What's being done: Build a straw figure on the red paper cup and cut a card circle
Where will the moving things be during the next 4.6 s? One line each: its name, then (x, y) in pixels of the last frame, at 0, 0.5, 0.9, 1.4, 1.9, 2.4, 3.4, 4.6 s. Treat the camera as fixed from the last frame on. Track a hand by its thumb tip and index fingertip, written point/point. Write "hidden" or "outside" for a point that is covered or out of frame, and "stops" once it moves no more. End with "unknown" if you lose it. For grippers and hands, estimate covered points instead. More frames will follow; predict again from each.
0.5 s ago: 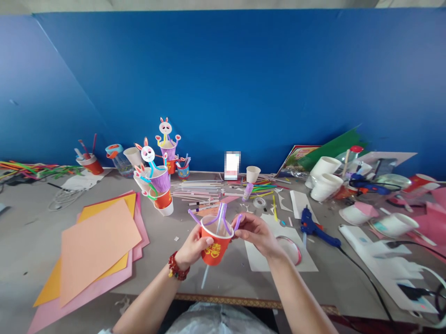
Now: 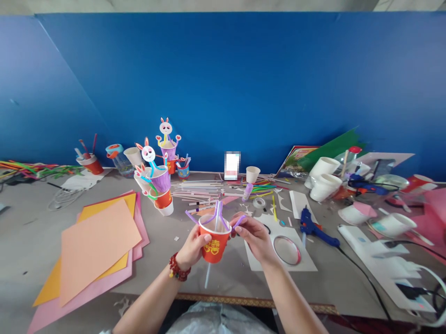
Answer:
red paper cup with purple straws: (215, 241) (215, 241) (214, 227) (213, 226) (209, 226) (209, 228) (207, 225) (215, 220)
left hand: (211, 234)/(218, 218) (213, 236)/(218, 218) (213, 224)/(212, 205) (210, 221)/(210, 206) (207, 220)/(207, 204) (205, 219)/(209, 212) (205, 218)/(208, 211) (219, 228)/(215, 210)
right hand: (236, 227)/(232, 227) (236, 225)/(231, 225) (228, 229)/(226, 207) (236, 218)/(238, 226) (239, 217)/(240, 227) (237, 222)/(242, 231) (239, 223)/(241, 229) (216, 237)/(219, 219)

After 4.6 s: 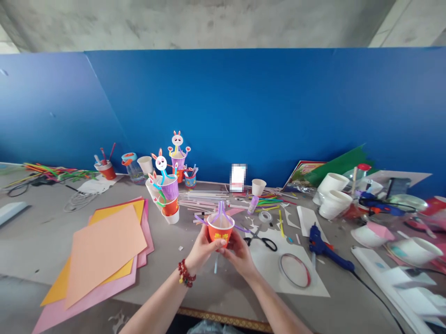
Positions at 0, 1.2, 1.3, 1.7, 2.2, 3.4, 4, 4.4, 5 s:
red paper cup with purple straws: (220, 231) (219, 224) (222, 226) (223, 230) (219, 227) (202, 227) (215, 245) stops
left hand: (224, 239)/(221, 221) (225, 236)/(221, 219) (227, 238)/(223, 222) (228, 239)/(225, 229) (225, 237)/(221, 225) (205, 230)/(203, 219) (214, 252)/(213, 227) (212, 253)/(212, 227) (213, 257)/(219, 226)
right hand: (221, 249)/(224, 230) (216, 252)/(214, 260) (218, 252)/(215, 259) (218, 251)/(216, 260) (217, 251)/(215, 261) (228, 237)/(227, 241) (233, 243)/(234, 240) (238, 246)/(231, 237) (241, 250)/(236, 247)

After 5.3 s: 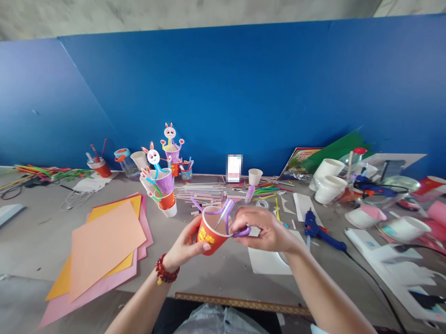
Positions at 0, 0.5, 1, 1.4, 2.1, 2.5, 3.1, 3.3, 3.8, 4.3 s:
red paper cup with purple straws: (213, 232) (213, 230) (213, 219) (212, 217) (214, 218) (219, 218) (219, 225) (220, 245) (219, 246) (201, 237)
left hand: (210, 244)/(213, 214) (216, 235)/(214, 223) (222, 228)/(227, 229) (220, 226)/(224, 229) (222, 231)/(226, 235) (223, 233)/(228, 237) (222, 234)/(226, 226) (215, 238)/(202, 210) (219, 248)/(214, 220) (205, 234)/(200, 222)
right hand: (236, 237)/(233, 235) (232, 231)/(230, 228) (234, 229)/(228, 227) (231, 230)/(226, 228) (230, 234)/(228, 233) (230, 234)/(230, 236) (232, 234)/(231, 233) (237, 235)/(237, 235) (238, 237)/(236, 231) (231, 238)/(232, 224)

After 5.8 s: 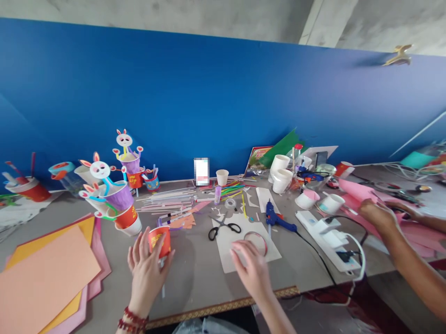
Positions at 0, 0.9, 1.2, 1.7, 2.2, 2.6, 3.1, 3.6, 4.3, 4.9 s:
red paper cup with purple straws: (160, 242) (151, 242) stops
black scissors: (223, 227) (212, 232) (214, 235) (210, 233) (219, 232) (230, 236) (212, 241) (199, 250) (242, 202) (240, 202)
left hand: (169, 250)/(164, 235) (227, 296)/(231, 260) (226, 297)/(230, 262) (207, 245)/(208, 238) (222, 270)/(229, 247) (219, 259)/(222, 256) (216, 243)/(218, 240) (204, 252)/(207, 250) (224, 279)/(227, 258) (223, 280)/(227, 257)
right hand: (234, 252)/(230, 247) (230, 231)/(223, 226) (229, 230)/(221, 228) (229, 229)/(220, 229) (223, 228)/(226, 219) (231, 227)/(231, 221) (227, 221)/(225, 218) (229, 208)/(228, 207) (239, 187)/(240, 194) (229, 181)/(231, 177)

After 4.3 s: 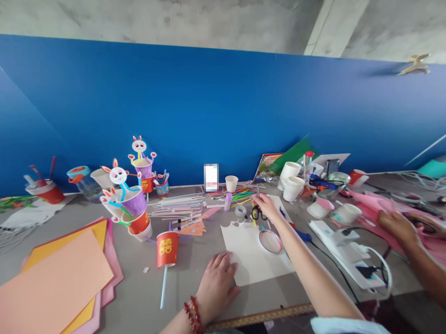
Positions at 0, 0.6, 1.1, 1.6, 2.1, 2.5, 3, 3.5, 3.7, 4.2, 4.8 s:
white paper cup: (231, 184) (231, 184) (241, 204) (219, 259) (215, 242) (213, 245) (213, 243) (218, 250) (221, 256) (218, 248) (215, 243)
small clear tape roll: (240, 212) (240, 212) (240, 212) (240, 213) (240, 234) (232, 238) (233, 237) (233, 237) (235, 238) (244, 190) (228, 189)
left hand: (239, 291)/(240, 269) (237, 292)/(241, 267) (224, 261)/(211, 235) (221, 263)/(210, 238) (215, 250)/(199, 227) (215, 250)/(197, 229) (217, 248)/(198, 228) (226, 258)/(206, 234) (229, 266)/(211, 241) (224, 256)/(207, 231) (220, 251)/(209, 232)
right hand: (251, 195)/(251, 201) (239, 188)/(241, 183) (244, 201)/(241, 201) (238, 214)/(237, 207) (246, 235)/(236, 225) (234, 244)/(229, 228) (234, 241)/(229, 228) (234, 245)/(227, 228) (234, 250)/(226, 230) (240, 192)/(243, 186) (234, 193)/(233, 192)

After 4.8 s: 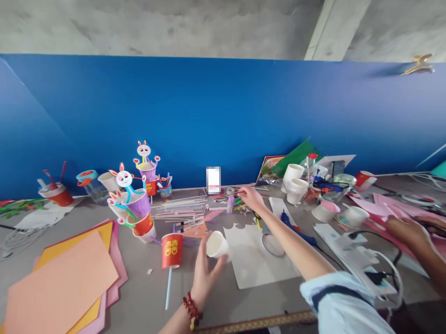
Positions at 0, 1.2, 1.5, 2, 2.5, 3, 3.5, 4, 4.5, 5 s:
white paper cup: (217, 246) (232, 305) (218, 264) (221, 240) (222, 245) (219, 244) (221, 255) (219, 259) (219, 240) (218, 241)
white card sheet: (256, 258) (242, 261) (240, 266) (243, 269) stops
left hand: (222, 254)/(211, 235) (234, 316)/(231, 277) (222, 270)/(213, 242) (222, 248)/(213, 224) (220, 256)/(212, 227) (221, 250)/(211, 228) (225, 264)/(216, 247) (220, 269)/(215, 247) (222, 246)/(213, 229) (220, 247)/(212, 229)
right hand: (236, 196)/(236, 195) (221, 241)/(214, 234) (231, 245)/(223, 238) (233, 249)/(227, 231) (229, 260)/(225, 242) (229, 261)/(223, 245) (237, 250)/(229, 236) (235, 251)/(226, 243) stops

